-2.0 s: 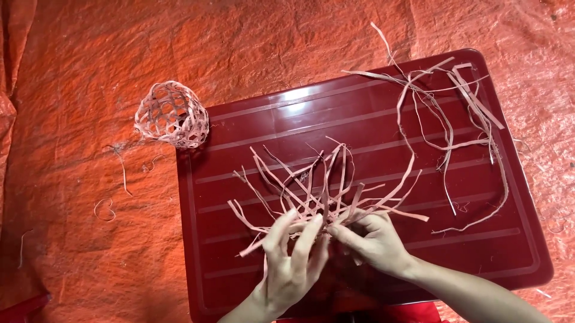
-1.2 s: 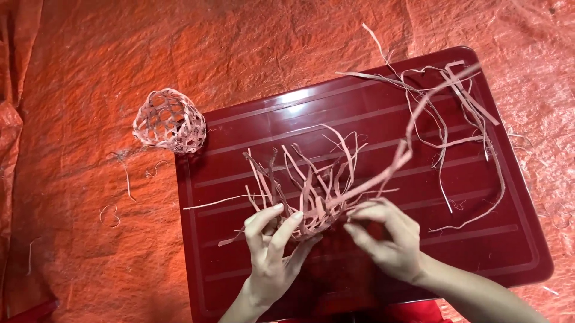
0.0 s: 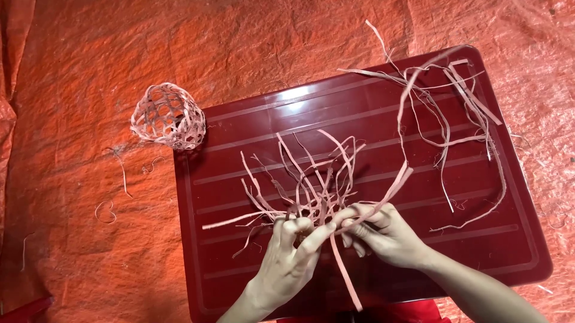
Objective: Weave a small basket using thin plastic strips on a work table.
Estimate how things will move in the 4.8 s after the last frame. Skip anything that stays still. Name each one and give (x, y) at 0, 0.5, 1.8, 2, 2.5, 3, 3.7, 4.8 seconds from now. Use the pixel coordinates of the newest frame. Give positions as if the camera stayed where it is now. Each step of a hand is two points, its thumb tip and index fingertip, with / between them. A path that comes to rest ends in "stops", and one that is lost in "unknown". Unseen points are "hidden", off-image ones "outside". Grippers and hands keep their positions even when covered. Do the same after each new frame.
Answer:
partly woven pink strip basket: (316, 208) (318, 210) (305, 203) (302, 204) (309, 216) (312, 216) (313, 215) (310, 207)
left hand: (309, 237)/(329, 225) (317, 237)/(344, 234) (314, 231)/(320, 215) (299, 225)/(316, 211) (311, 242)/(307, 216) (314, 247)/(312, 220) (322, 241)/(308, 213) (315, 231)/(318, 214)
right hand: (347, 227)/(336, 229) (342, 221)/(336, 210) (335, 245)/(329, 222) (340, 234)/(332, 212) (358, 223)/(357, 219) (358, 212)/(353, 198) (339, 218)/(332, 214) (341, 213)/(331, 215)

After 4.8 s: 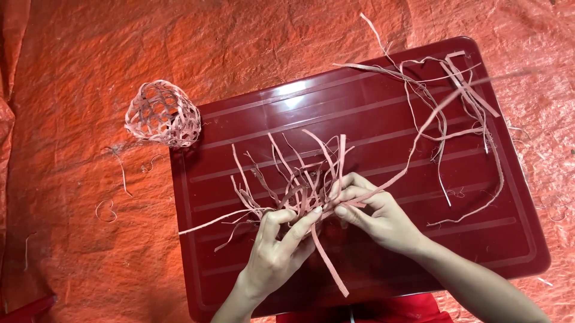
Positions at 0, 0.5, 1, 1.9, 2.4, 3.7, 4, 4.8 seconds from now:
partly woven pink strip basket: (307, 205) (314, 211) (311, 213) (301, 225) (307, 220) (317, 211) stops
left hand: (312, 228)/(315, 211) (326, 242)/(306, 214) (285, 234)/(289, 225) (312, 238)/(315, 229) (313, 264)/(308, 251) (318, 241)/(303, 211) (319, 240)/(302, 217) (317, 233)/(294, 217)
right hand: (338, 210)/(328, 213) (344, 206)/(332, 209) (346, 199)/(336, 205) (336, 224)/(322, 227) (350, 206)/(341, 205) (354, 193)/(343, 193) (355, 191)/(357, 206) (354, 190)/(353, 198)

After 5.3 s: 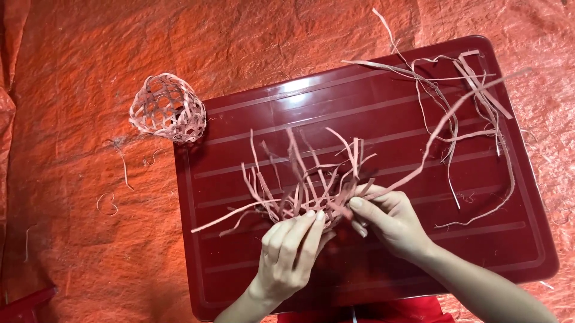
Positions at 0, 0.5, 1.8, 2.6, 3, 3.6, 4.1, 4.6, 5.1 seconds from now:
left hand: (330, 228)/(320, 216) (319, 217)/(331, 220) (331, 229)/(313, 217) (322, 235)/(316, 239) (325, 233)/(315, 240) (329, 227)/(321, 226) (324, 231)/(329, 230) (327, 236)/(334, 225) (314, 232)/(328, 230)
right hand: (353, 201)/(342, 210) (351, 228)/(340, 209) (343, 229)/(338, 221) (338, 230)/(332, 219) (342, 233)/(334, 212) (345, 227)/(341, 215) (340, 225)/(336, 224) (338, 229)/(328, 225) (341, 233)/(333, 234)

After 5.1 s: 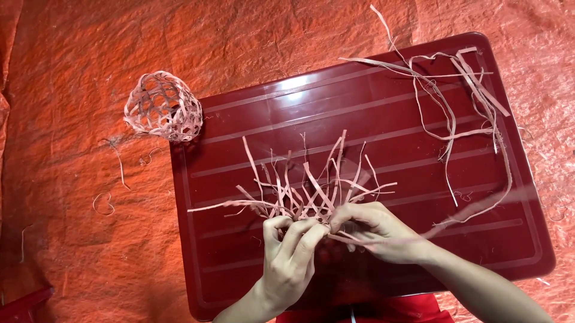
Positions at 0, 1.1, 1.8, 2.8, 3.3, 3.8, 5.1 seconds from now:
partly woven pink strip basket: (307, 214) (310, 216) (315, 219) (314, 224) (314, 226) (315, 225) (316, 219)
left hand: (311, 231)/(325, 229) (327, 237)/(328, 233) (328, 227)/(332, 218) (316, 238)/(311, 209) (316, 239)/(304, 246) (309, 231)/(308, 219) (341, 241)/(309, 217)
right hand: (339, 233)/(331, 234) (331, 228)/(330, 235) (343, 216)/(341, 212) (340, 227)/(327, 221) (338, 228)/(325, 225) (340, 226)/(329, 223) (354, 203)/(347, 204)

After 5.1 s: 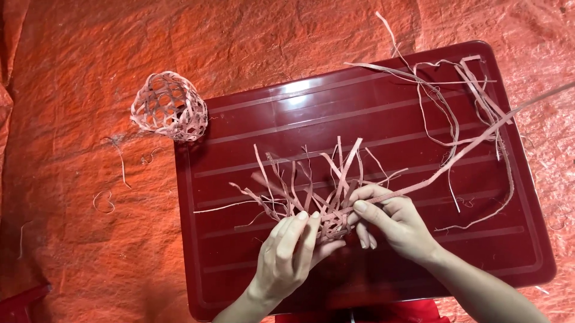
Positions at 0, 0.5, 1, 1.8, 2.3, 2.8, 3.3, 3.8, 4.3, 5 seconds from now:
partly woven pink strip basket: (321, 218) (323, 219) (322, 214) (316, 211) (316, 209) (325, 206) (319, 204) (320, 208) (321, 205) (324, 211)
left hand: (345, 240)/(314, 216) (345, 244)/(320, 223) (328, 224)/(323, 218) (328, 220)/(336, 220) (317, 215)/(337, 217) (337, 231)/(322, 217) (327, 223)/(317, 216) (334, 221)/(337, 218) (333, 223)/(328, 218) (333, 237)/(327, 227)
right hand: (358, 203)/(352, 204) (361, 204)/(355, 208) (362, 204)/(356, 208) (347, 215)/(342, 215) (351, 208)/(345, 207) (362, 196)/(360, 197) (357, 197)/(357, 202) (351, 211)/(343, 211) (347, 219)/(341, 216) (367, 218)/(373, 212)

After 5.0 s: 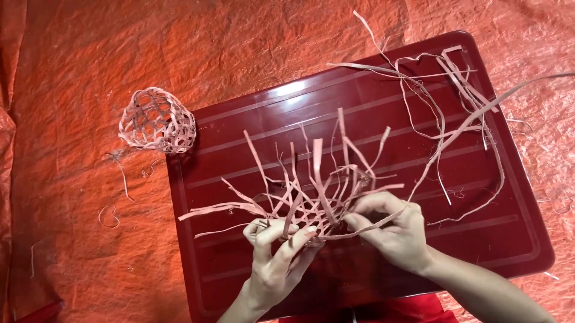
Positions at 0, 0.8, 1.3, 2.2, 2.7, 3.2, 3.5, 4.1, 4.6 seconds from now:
partly woven pink strip basket: (307, 215) (293, 214) (286, 209) (300, 217) (296, 213) (289, 216) stops
left hand: (319, 241)/(310, 231) (303, 236)/(312, 245) (310, 225)/(301, 223) (321, 241)/(308, 224) (318, 237)/(307, 218) (314, 238)/(297, 232) (305, 233)/(290, 235) (288, 231)/(280, 229) (281, 236)/(274, 231)
right hand: (349, 219)/(355, 213) (350, 215)/(346, 225) (343, 235)/(331, 194) (334, 215)/(331, 208) (331, 216)/(331, 206) (320, 228)/(312, 227) (315, 231)/(306, 231) (331, 217)/(322, 211) (331, 223)/(327, 210)

